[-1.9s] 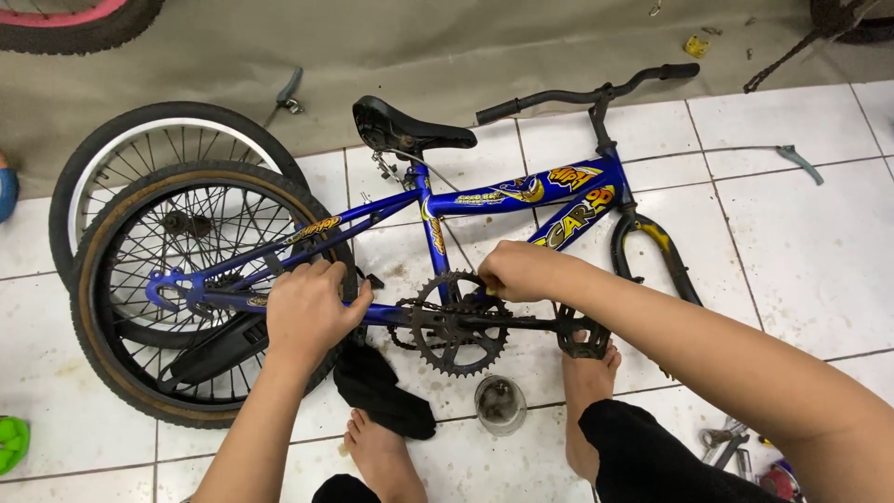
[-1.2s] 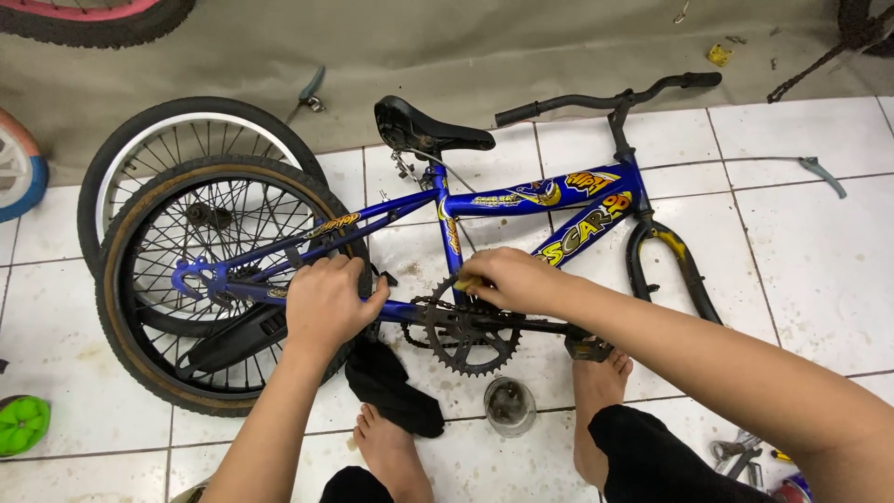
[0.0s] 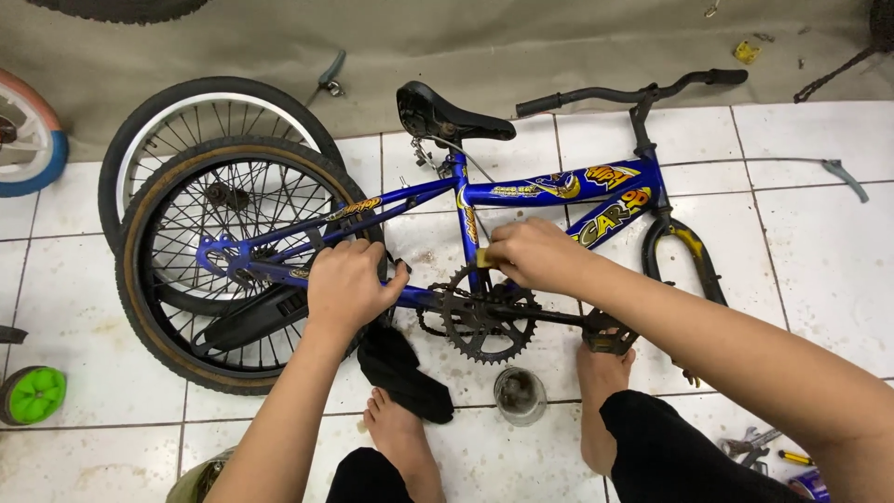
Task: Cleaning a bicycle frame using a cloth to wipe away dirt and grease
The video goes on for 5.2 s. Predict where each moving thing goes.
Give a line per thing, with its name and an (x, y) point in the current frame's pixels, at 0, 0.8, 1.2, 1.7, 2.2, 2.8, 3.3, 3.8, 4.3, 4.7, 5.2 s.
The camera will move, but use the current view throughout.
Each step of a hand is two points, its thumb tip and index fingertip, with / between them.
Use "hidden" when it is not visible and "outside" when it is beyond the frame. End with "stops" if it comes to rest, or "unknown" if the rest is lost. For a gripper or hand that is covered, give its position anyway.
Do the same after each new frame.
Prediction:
small yellow sponge: (485, 257) (485, 362) (500, 333) (519, 278) (539, 263) (557, 246) (624, 213) (604, 214) (562, 235) (534, 257) (541, 204)
left hand: (401, 268)/(378, 261) (401, 268)/(378, 261) (402, 269)/(378, 262) (402, 271)/(378, 267) (404, 274)/(378, 273) (403, 274)/(373, 298) (402, 272)/(377, 283) (402, 273)/(380, 275) (404, 271)/(381, 276) (404, 270)/(379, 278) (409, 272)/(383, 271)
right hand: (503, 266)/(499, 265) (500, 372)/(499, 370) (516, 338)/(514, 342) (533, 279)/(525, 278) (545, 269)/(542, 264) (561, 261)/(557, 246) (619, 218)/(617, 215) (602, 216)/(604, 220) (563, 242)/(558, 235) (538, 270)/(532, 255) (549, 210)/(544, 204)

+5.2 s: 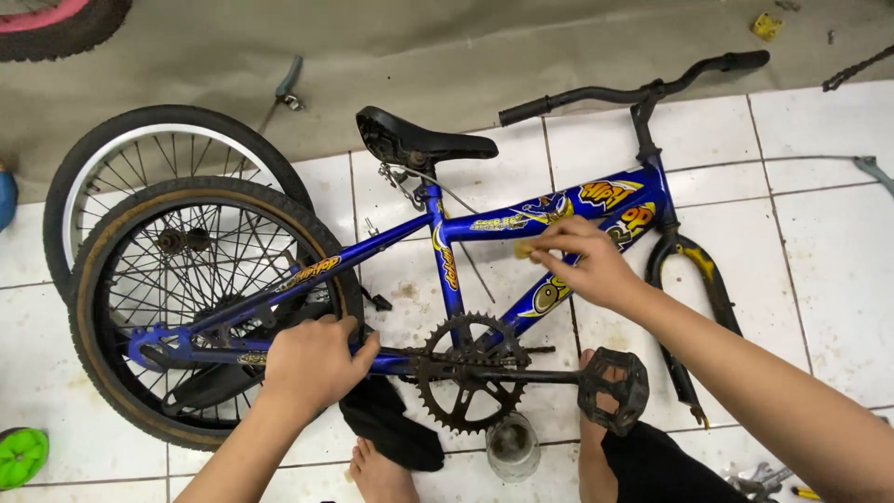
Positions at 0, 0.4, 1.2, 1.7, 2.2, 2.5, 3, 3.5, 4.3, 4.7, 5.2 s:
small yellow sponge: (525, 249) (439, 292) (439, 294) (435, 222) (458, 232) (580, 207) (579, 228) (532, 314) (620, 214) (618, 211) (659, 205)
right hand: (535, 255)/(528, 249) (452, 294)/(446, 294) (452, 296)/(451, 292) (445, 229)/(432, 220) (473, 242)/(457, 232) (586, 217)/(574, 207) (581, 236)/(573, 222) (548, 323)/(536, 314) (619, 215)/(617, 213) (624, 210)/(614, 213) (662, 211)/(658, 216)

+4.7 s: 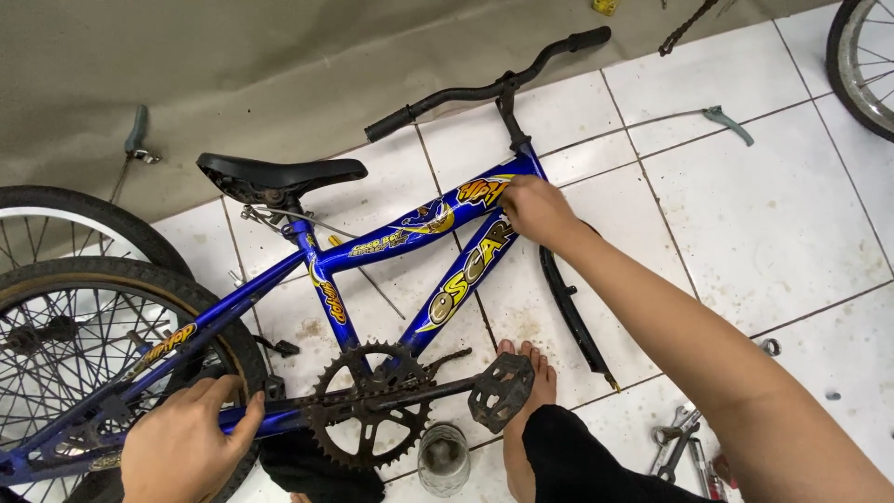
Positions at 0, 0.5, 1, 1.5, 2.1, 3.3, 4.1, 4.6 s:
small yellow sponge: (504, 203) (540, 190) (531, 198) (495, 229) (438, 328) (449, 452) stops
black cloth: (319, 471) (319, 471) (319, 471) (319, 471) (319, 471) (317, 463) (365, 264) (355, 336)
left hand: (260, 396)/(242, 393) (263, 398)/(240, 390) (262, 396)/(242, 393) (264, 395)/(240, 389) (269, 400)/(242, 390) (317, 489)/(315, 478) (212, 412)/(203, 397) (245, 407)/(212, 416)
right hand: (508, 202)/(502, 205) (542, 195)/(541, 201) (534, 203)/(530, 197) (498, 238)/(494, 242) (438, 336)/(435, 337) outside (355, 284)/(352, 247) (365, 334)/(349, 339)

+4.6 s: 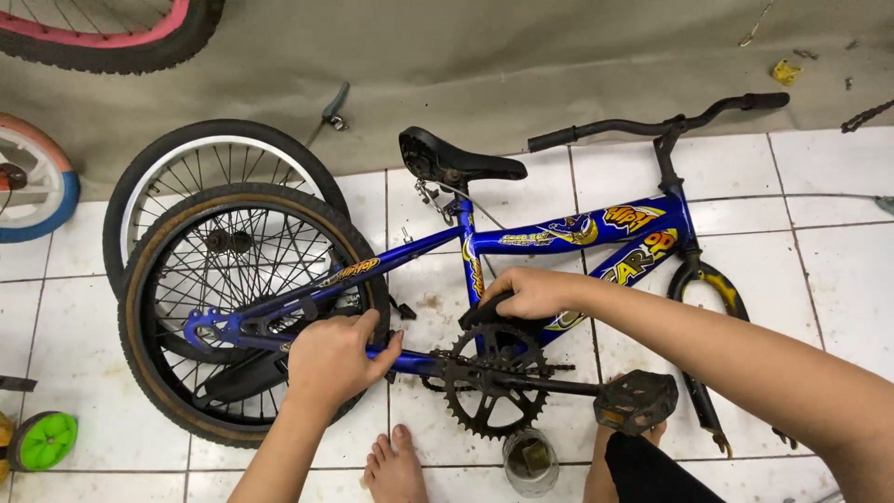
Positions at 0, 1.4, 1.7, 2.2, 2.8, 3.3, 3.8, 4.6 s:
black cloth: (492, 313) (586, 217) (503, 240) (630, 200) (612, 212) (627, 253) (642, 249) (597, 288)
right hand: (503, 313)/(483, 315) (589, 223)/(594, 209) (512, 271)/(502, 232) (609, 207)/(637, 188) (644, 230)/(632, 203) (643, 282)/(629, 251) (634, 250)/(632, 243) (575, 343)/(569, 294)

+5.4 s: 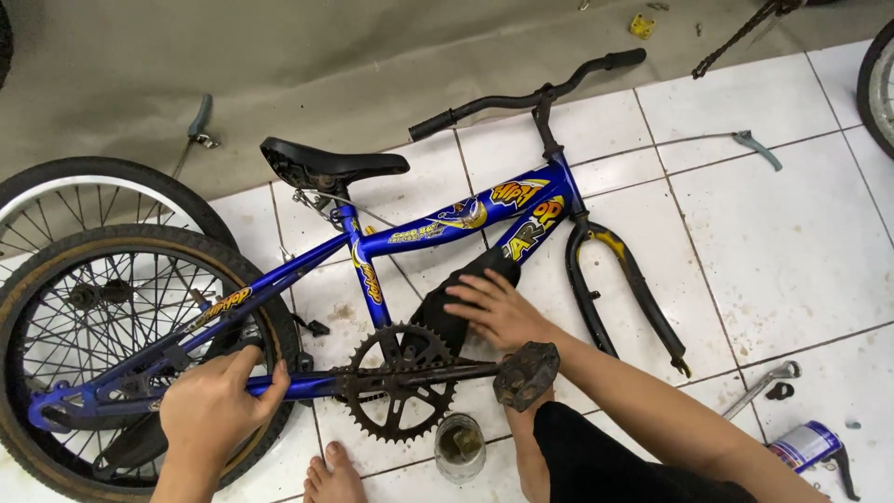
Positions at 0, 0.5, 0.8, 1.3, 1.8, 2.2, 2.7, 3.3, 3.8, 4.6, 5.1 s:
black cloth: (464, 296) (527, 226) (481, 270) (513, 248) (507, 249) (537, 207) (533, 202) (559, 174) (472, 201) (514, 184) (397, 237)
right hand: (469, 327)/(446, 307) (540, 218)/(543, 187) (478, 313)/(464, 284) (516, 251)/(515, 225) (518, 260)/(519, 220) (535, 216)/(554, 189) (532, 212)/(549, 192) (561, 193)/(575, 173) (471, 233)/(468, 191) (468, 206)/(483, 178) (415, 235)/(397, 221)

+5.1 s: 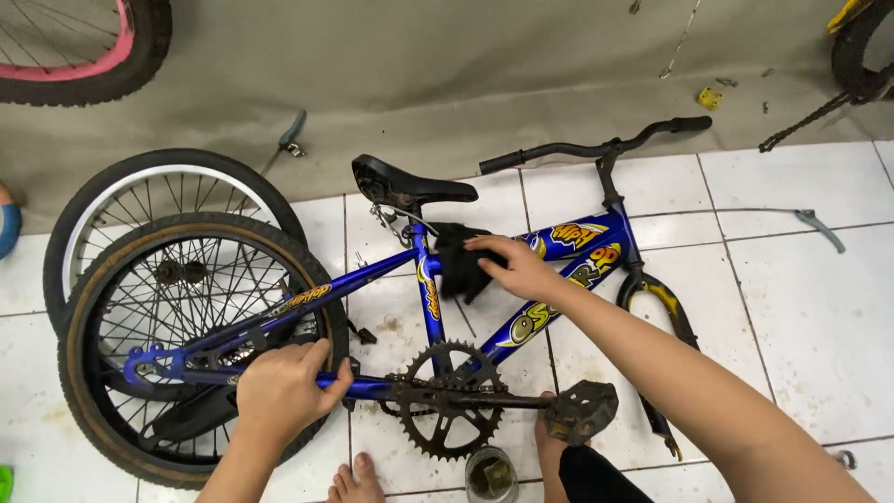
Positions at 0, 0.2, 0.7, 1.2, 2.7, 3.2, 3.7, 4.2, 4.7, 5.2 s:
blue bicycle frame: (429, 292) (428, 294) (425, 298) (417, 293) (416, 311) stops
black cloth: (462, 260) (537, 235) (521, 237) (420, 305) (425, 359) (474, 355) (380, 394) outside (415, 441) (486, 461)
right hand: (481, 261)/(464, 245) (554, 227)/(550, 220) (505, 242)/(523, 252) (430, 310)/(419, 298) (456, 381)/(431, 359) (499, 358)/(491, 349) (401, 411)/(384, 387) outside (447, 458)/(427, 457) (530, 459)/(508, 452)

